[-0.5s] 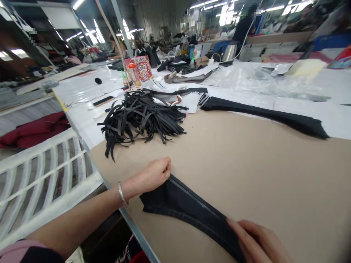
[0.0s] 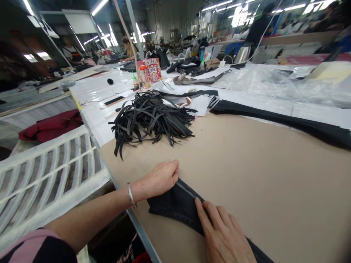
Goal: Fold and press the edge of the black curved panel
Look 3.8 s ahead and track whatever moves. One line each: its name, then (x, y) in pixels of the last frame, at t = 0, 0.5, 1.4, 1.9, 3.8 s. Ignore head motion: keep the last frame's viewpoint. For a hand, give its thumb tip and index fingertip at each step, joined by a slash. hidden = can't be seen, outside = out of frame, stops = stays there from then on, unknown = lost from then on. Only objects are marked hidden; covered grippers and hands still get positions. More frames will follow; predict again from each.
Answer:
black curved fabric panel: (210, 221) (211, 224) (205, 218) (202, 216) (194, 215)
left hand: (175, 173)/(176, 175) (174, 174)/(176, 176) (167, 171)/(170, 168) (165, 181)/(173, 182) (164, 206)/(173, 201)
right hand: (213, 231)/(196, 201) (218, 233)/(200, 198) (205, 214)/(187, 190) (203, 213)/(186, 190) unknown

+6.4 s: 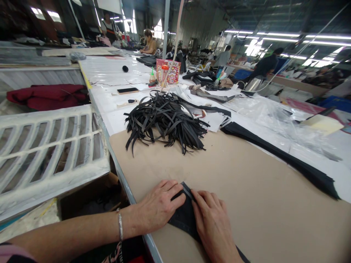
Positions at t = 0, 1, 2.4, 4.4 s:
black curved fabric panel: (204, 226) (203, 225) outside outside
left hand: (176, 202)/(186, 198) (176, 202)/(186, 198) (185, 198)/(199, 201) (190, 198)/(197, 205)
right hand: (196, 202)/(189, 191) (194, 197)/(188, 192) (211, 217)/(198, 204) outside

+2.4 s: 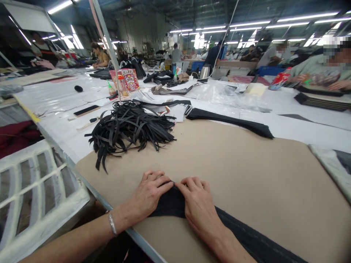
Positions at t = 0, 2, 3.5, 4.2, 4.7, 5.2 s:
black curved fabric panel: (214, 218) (227, 229) (202, 213) (206, 214) (207, 213) (212, 215)
left hand: (163, 188)/(175, 185) (166, 186)/(174, 189) (164, 177)/(165, 180) (163, 186)/(163, 185) (160, 186)/(169, 184) (164, 188)/(175, 188)
right hand: (187, 193)/(175, 188) outside/(306, 253) (178, 183)/(174, 185) (179, 194)/(173, 194) (177, 195)/(172, 192) (194, 198)/(190, 200)

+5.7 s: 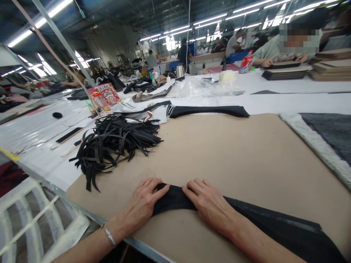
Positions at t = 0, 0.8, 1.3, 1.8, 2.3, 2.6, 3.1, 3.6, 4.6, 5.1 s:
black curved fabric panel: (206, 201) (208, 203) (209, 203) (209, 202) (214, 203) (216, 205) (218, 205) (223, 207) (227, 207) (232, 210)
left hand: (158, 192)/(170, 187) (170, 196)/(183, 191) (173, 196)/(188, 192) (183, 201)/(196, 194) (186, 200)/(200, 194) (191, 203)/(208, 194) (192, 203)/(210, 195) (212, 207)/(228, 202) (222, 208)/(240, 203) (237, 219)/(256, 209)
right hand: (190, 197)/(183, 192) (199, 195)/(195, 195) (213, 201)/(207, 200) (213, 204)/(207, 199) (212, 203)/(208, 200) (222, 201)/(219, 201) (236, 208)/(231, 206) (236, 209)/(231, 206) (267, 218)/(257, 212) (272, 220)/(265, 215)

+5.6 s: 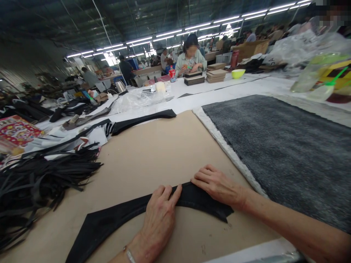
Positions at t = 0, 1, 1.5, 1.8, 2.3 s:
left hand: (168, 200)/(181, 185) (179, 197)/(190, 183) (181, 197)/(193, 182) stops
right hand: (197, 185)/(193, 184) (208, 181)/(199, 182) (225, 178)/(207, 173) (222, 187)/(200, 178) (225, 186)/(204, 176)

